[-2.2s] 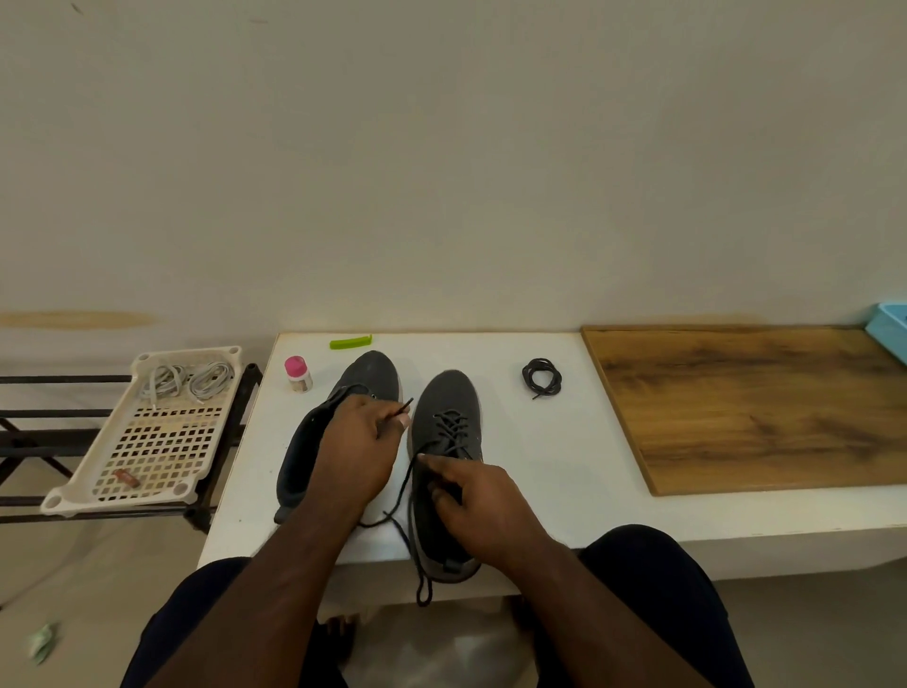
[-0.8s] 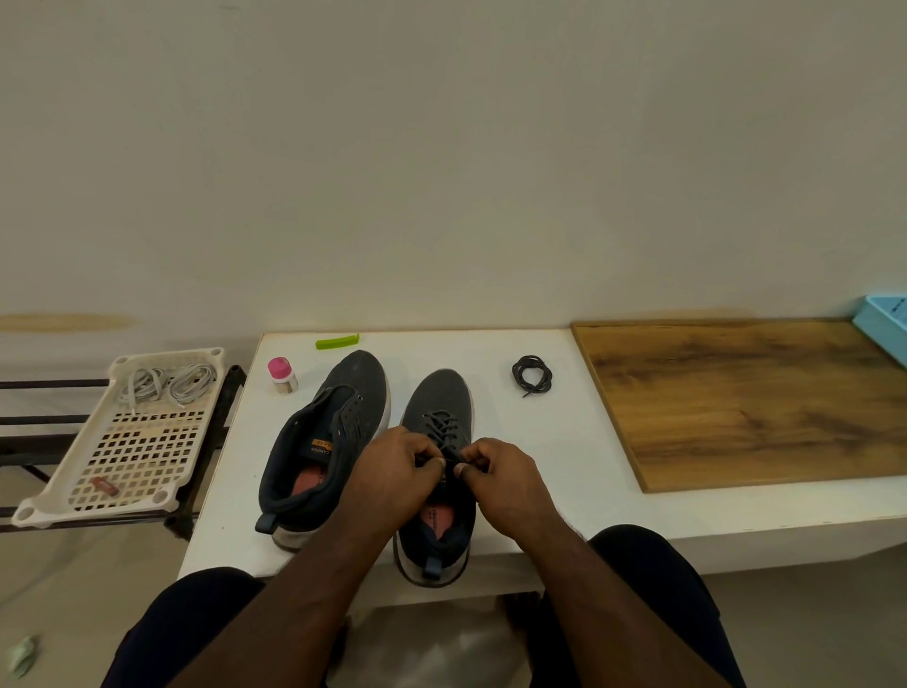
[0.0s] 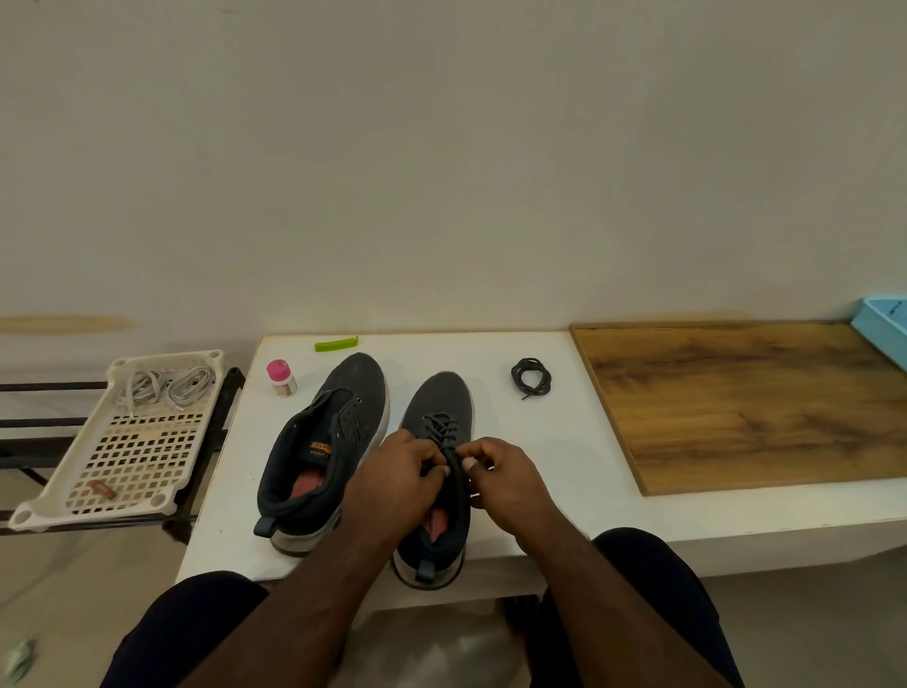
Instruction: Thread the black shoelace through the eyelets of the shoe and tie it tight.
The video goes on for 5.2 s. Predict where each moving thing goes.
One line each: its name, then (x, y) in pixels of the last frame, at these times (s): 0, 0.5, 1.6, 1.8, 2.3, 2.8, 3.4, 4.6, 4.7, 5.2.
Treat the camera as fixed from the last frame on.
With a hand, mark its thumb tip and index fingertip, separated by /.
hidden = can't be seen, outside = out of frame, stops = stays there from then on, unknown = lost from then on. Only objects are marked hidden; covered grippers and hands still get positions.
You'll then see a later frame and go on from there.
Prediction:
dark grey sneaker: (437, 478) (433, 478) (432, 478) (433, 478) (433, 478) (432, 479) (429, 483) (325, 450) stops
dark grey sneaker: (323, 448) (323, 448) (323, 448) (323, 448) (323, 448) (323, 448) (323, 448) (363, 407) (400, 409) (455, 453)
black shoelace: (442, 441) (442, 445) (438, 445) (439, 447) (440, 449) (438, 451) (421, 428) (340, 430) (332, 430) (332, 430)
left hand: (443, 461)/(444, 463) (438, 475)/(415, 437) (428, 472)/(394, 432) (429, 471)/(391, 436) (425, 469)/(403, 467) (395, 454)/(386, 473) (379, 395)/(400, 365) (335, 414)/(331, 402) (372, 411)/(366, 403) (439, 466)/(423, 459)
right hand: (464, 461)/(454, 456) (505, 410)/(496, 410) (487, 437)/(487, 429) (487, 437)/(511, 428) (494, 461)/(484, 441) (502, 461)/(507, 477) (433, 422)/(426, 411) (438, 419)/(427, 400) (462, 396)/(444, 390) (469, 448)/(470, 434)

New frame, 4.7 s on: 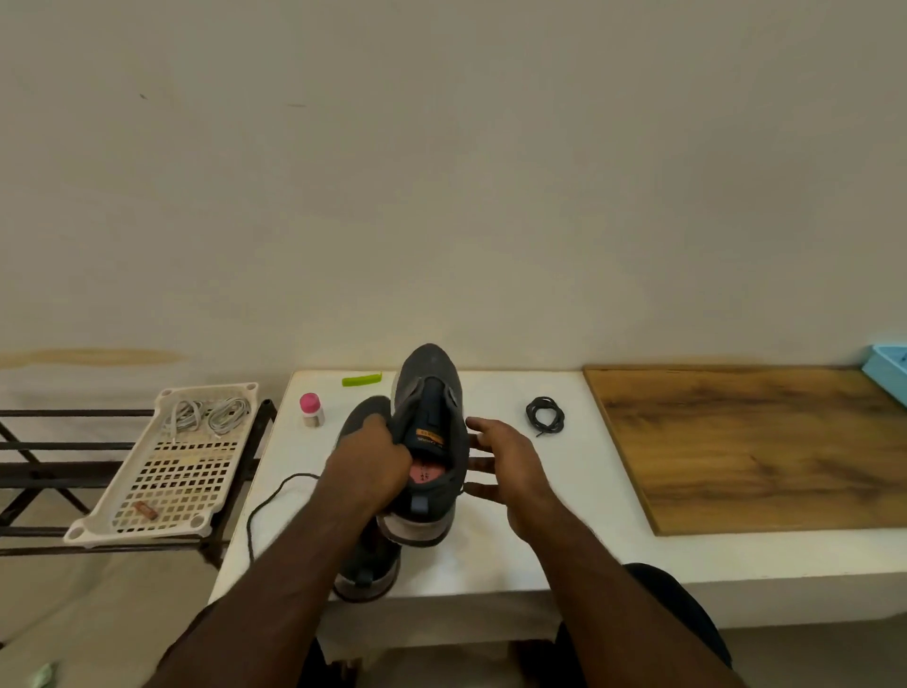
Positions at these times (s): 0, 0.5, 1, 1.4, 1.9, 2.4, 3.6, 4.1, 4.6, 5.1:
dark grey sneaker: (425, 441) (473, 486) (456, 486) (467, 480) stops
black shoelace: (546, 416) (546, 416) (546, 416) (543, 421) (483, 438) (443, 457) (445, 455) (463, 461) (468, 433) (475, 440)
left hand: (399, 442)/(394, 435) (458, 497)/(443, 490) (448, 485)/(426, 489) (456, 468)/(433, 472) (473, 446)/(471, 437) (407, 429)/(422, 442) (431, 449)/(449, 437) (422, 446)/(428, 425) (417, 441)/(427, 425) (419, 443)/(422, 431)
right hand: (482, 431)/(465, 425) (487, 480)/(488, 468) (516, 451)/(519, 445) (550, 445)/(543, 425) (497, 446)/(492, 433) (493, 450)/(486, 436) (457, 468)/(458, 409) (496, 452)/(503, 408) (518, 442)/(527, 400) (543, 422)/(537, 421)

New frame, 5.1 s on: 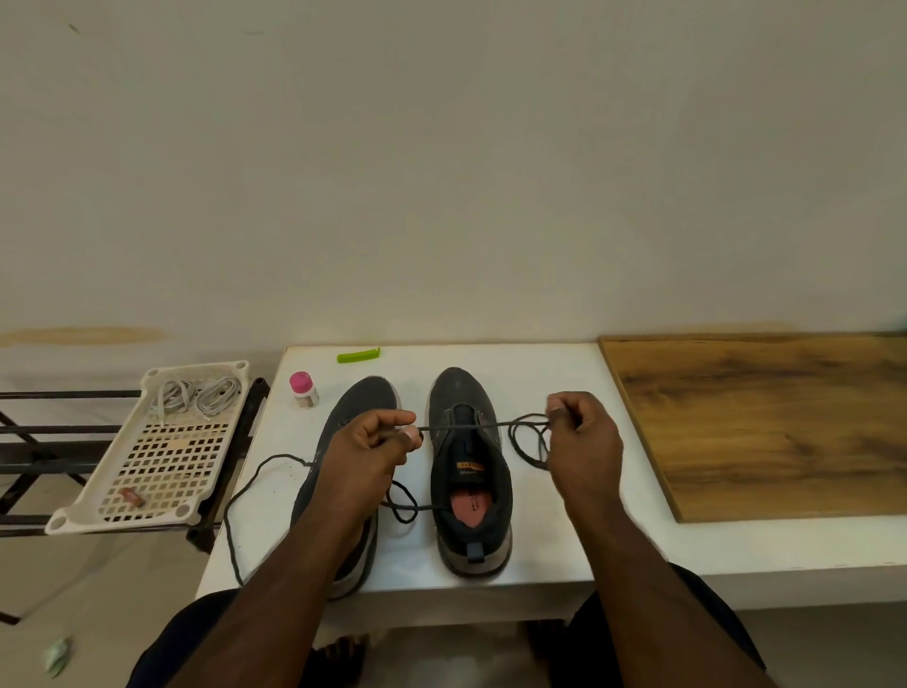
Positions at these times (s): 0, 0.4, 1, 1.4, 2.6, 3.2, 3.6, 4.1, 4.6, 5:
dark grey sneaker: (469, 471) (469, 471) (469, 471) (469, 471) (455, 512) stops
black shoelace: (475, 426) (512, 435) (487, 438) (463, 439) (509, 490) (543, 446) stops
left hand: (412, 430)/(415, 416) (421, 434)/(434, 431) (417, 436)/(418, 422) (432, 448)/(438, 441) (451, 455)/(458, 449) (453, 452)/(462, 444) stops
right hand: (553, 404)/(546, 403) (442, 470)/(438, 421) (534, 438)/(542, 374) (492, 432)/(481, 419) (507, 433)/(501, 428) (485, 448)/(487, 437) (483, 448)/(471, 443) (480, 452)/(470, 448) (485, 448)/(475, 438) (472, 452)/(473, 447)

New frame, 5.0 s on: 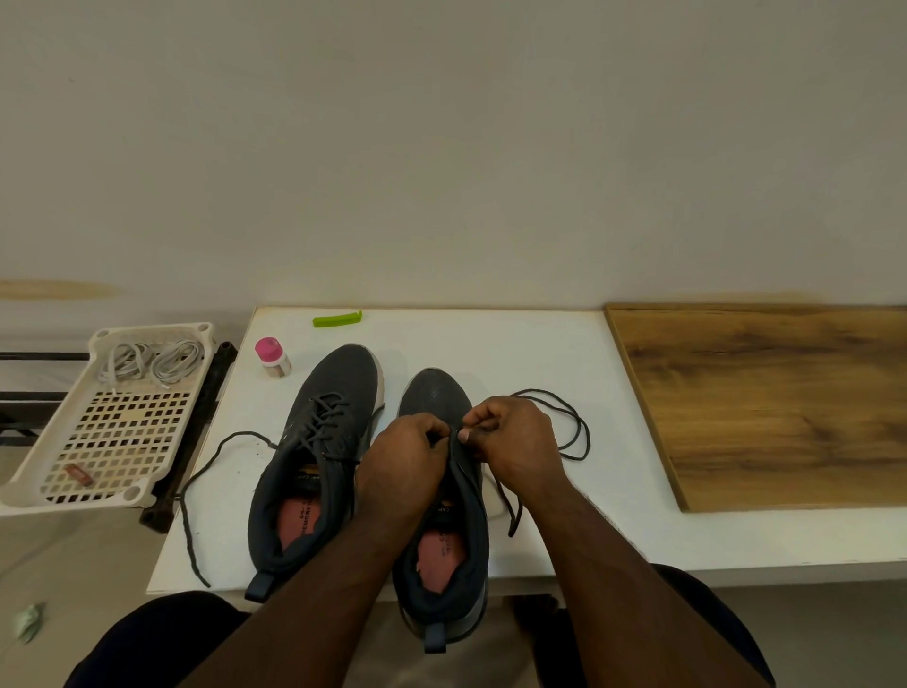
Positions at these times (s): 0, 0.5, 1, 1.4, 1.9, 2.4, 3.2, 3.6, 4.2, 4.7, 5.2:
left hand: (446, 430)/(450, 432) (445, 429)/(450, 431) (446, 427)/(442, 429) (436, 425)/(428, 426) (438, 441)/(419, 420) (416, 436)/(409, 441) (401, 430)/(408, 444) (398, 430)/(414, 438) (397, 427)/(414, 426) stops
right hand: (460, 434)/(461, 429) (471, 434)/(464, 428) (472, 436)/(460, 430) (471, 432)/(468, 418) (449, 411)/(444, 410) (434, 426)/(431, 432) (429, 432)/(425, 442) (429, 431)/(427, 444) (427, 429)/(425, 442) (433, 433)/(431, 447) (432, 434)/(434, 450)

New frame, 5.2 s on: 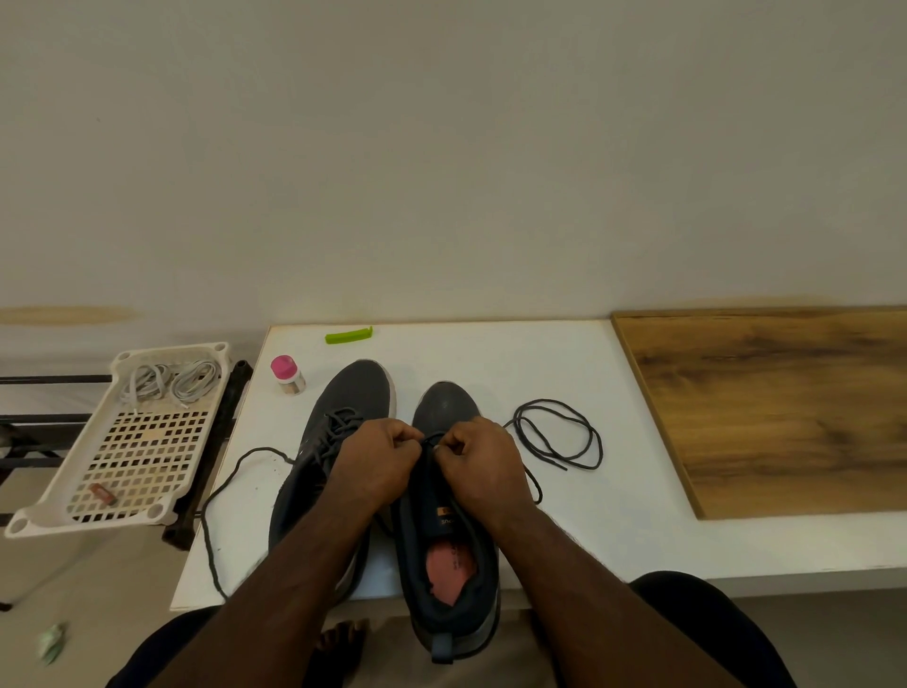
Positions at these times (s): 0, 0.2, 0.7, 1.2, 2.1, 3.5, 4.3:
black shoelace: (548, 437) (549, 437) (548, 437) (550, 435) (537, 435) (541, 436) (528, 442)
left hand: (409, 441)/(427, 439) (411, 442)/(427, 438) (417, 437)/(426, 438) (395, 412)/(401, 415) (369, 380)/(382, 380) (392, 406)/(406, 399) (403, 404)/(404, 399)
right hand: (445, 446)/(447, 462) (442, 444)/(444, 459) (441, 438)/(435, 444) (467, 433)/(463, 408) (411, 494)/(423, 458) (408, 494)/(421, 464) (408, 498)/(420, 465)

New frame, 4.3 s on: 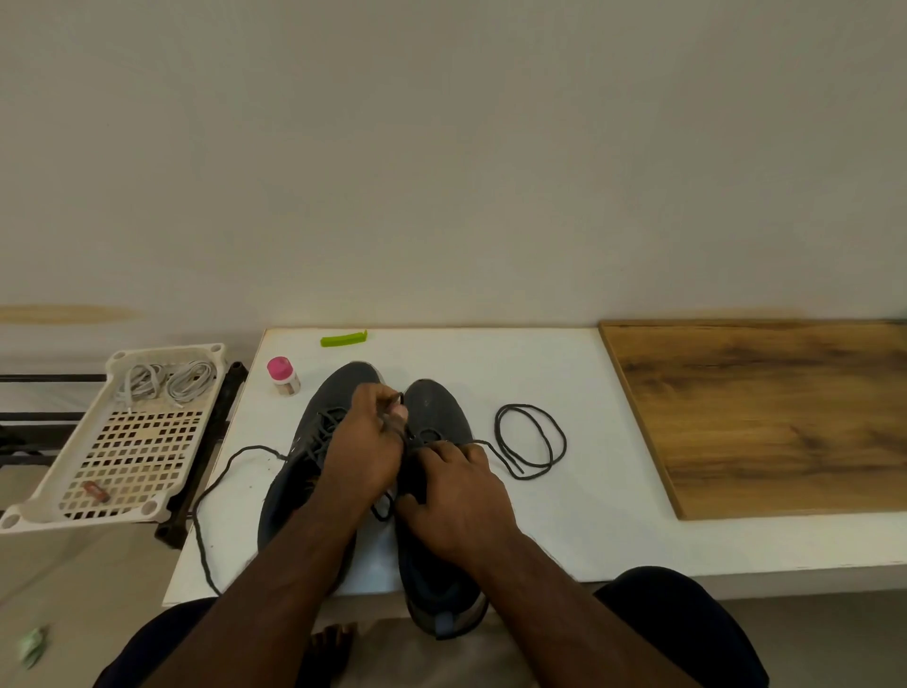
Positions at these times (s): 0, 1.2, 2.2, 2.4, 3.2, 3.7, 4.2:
black shoelace: (517, 443) (490, 433) (481, 433) (479, 434) (484, 410) (466, 388) (439, 423)
left hand: (397, 405)/(398, 400) (399, 384)/(399, 390) (373, 405)/(384, 384) (376, 401)/(392, 372) (346, 388)/(352, 374) (432, 423)/(440, 416) (401, 396)/(403, 392)
right hand: (401, 495)/(412, 464) (398, 499)/(408, 466) (505, 474)/(501, 467) (499, 472)/(499, 469) (603, 367)/(587, 367) (493, 404)/(496, 394) (452, 442)/(452, 435)

